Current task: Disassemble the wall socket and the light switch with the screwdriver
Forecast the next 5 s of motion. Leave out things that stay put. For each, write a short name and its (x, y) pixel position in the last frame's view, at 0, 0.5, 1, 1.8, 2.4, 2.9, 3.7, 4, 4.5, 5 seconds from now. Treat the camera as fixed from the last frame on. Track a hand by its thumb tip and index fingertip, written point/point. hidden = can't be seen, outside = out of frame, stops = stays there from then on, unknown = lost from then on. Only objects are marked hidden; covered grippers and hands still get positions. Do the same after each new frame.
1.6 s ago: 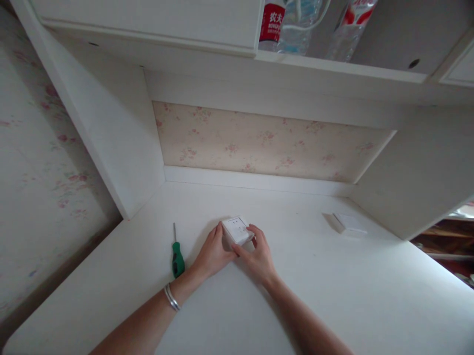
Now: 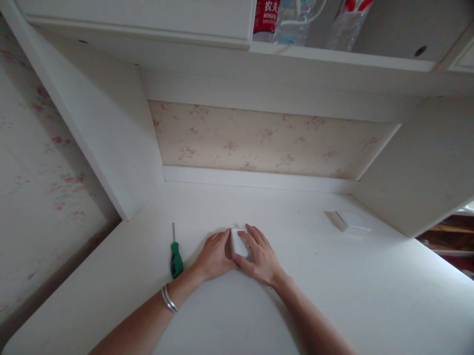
wall socket with white box and black inner plate: (240, 244) (241, 245) (241, 246) (243, 247) (244, 249) (251, 248) stops
white square socket cover frame: (241, 242) (241, 243) (242, 244) (244, 245) (257, 236) (253, 244) (223, 206) (186, 196) (177, 197) (180, 200)
left hand: (238, 262)/(237, 231) (241, 265)/(239, 234) (243, 266)/(240, 237) (240, 269)/(239, 236) (243, 270)/(239, 234) (240, 254)/(245, 243) (214, 221)/(216, 216) (182, 204)/(182, 205) (168, 208)/(172, 204) (183, 242)/(173, 240)
right hand: (237, 257)/(239, 234) (239, 258)/(240, 235) (242, 254)/(241, 235) (235, 266)/(239, 234) (245, 246)/(257, 219) unknown

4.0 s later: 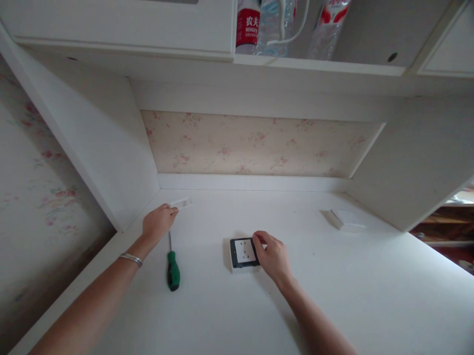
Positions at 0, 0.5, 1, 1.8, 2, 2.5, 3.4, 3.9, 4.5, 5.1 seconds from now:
green-handled screwdriver: (172, 261) (172, 261) (172, 264) (235, 249) (252, 243) (287, 235) (263, 222) (260, 221) (264, 224) (260, 227)
left hand: (178, 211)/(177, 213) (164, 216)/(167, 212) (179, 251)/(170, 250) (233, 235)/(222, 246) (234, 239)/(231, 247) (245, 268)/(237, 238) stops
right hand: (257, 236)/(252, 237) (260, 235)/(255, 236) (255, 239)/(251, 238) (245, 266)/(228, 252) (250, 254)/(249, 237) (302, 226)/(296, 218) (264, 209)/(265, 196) (260, 207)/(255, 199) (261, 209)/(258, 204) (254, 214)/(247, 204)

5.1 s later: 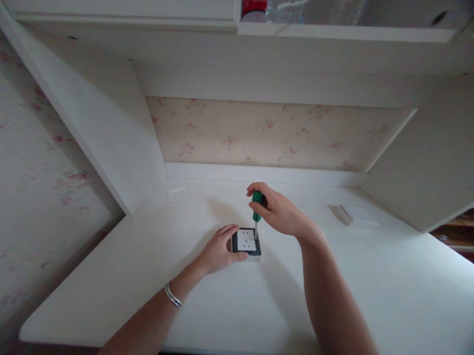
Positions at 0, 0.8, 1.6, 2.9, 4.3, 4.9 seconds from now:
green-handled screwdriver: (257, 214) (263, 214) (265, 215) (265, 214) (266, 219) (264, 218)
right hand: (255, 204)/(249, 193) (263, 198)/(260, 196) (266, 195)/(258, 191) (263, 195)/(259, 193) (267, 204)/(258, 197) (265, 208)/(258, 199)

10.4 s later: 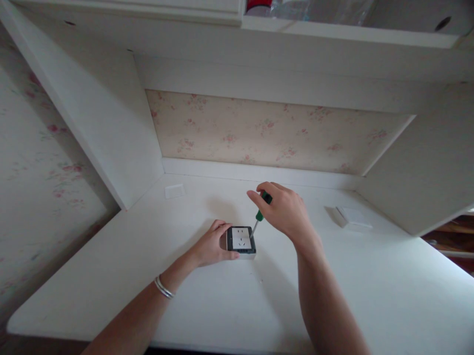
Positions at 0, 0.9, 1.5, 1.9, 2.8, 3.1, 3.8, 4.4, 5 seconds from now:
green-handled screwdriver: (260, 214) (261, 215) (261, 216) (258, 216) (259, 216) (259, 216) (260, 215) (262, 215) (263, 204)
right hand: (260, 196)/(257, 192) (263, 199)/(256, 187) (262, 198)/(257, 188) (261, 202)/(256, 187) (257, 202)/(259, 199) (261, 203)/(258, 196) (263, 202)/(260, 195) (263, 199)/(261, 194) (269, 193)/(267, 191)

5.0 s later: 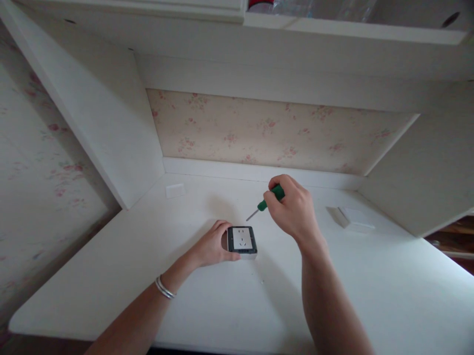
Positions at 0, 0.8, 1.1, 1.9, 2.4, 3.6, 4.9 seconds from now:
green-handled screwdriver: (264, 204) (240, 218) (239, 219) (237, 217) (237, 218) (237, 217) (229, 216)
right hand: (271, 193)/(268, 191) (245, 204)/(243, 203) (243, 203)/(242, 202) (239, 202)/(236, 198) (236, 200)/(236, 195) (233, 202)/(237, 195) (222, 206)/(232, 204)

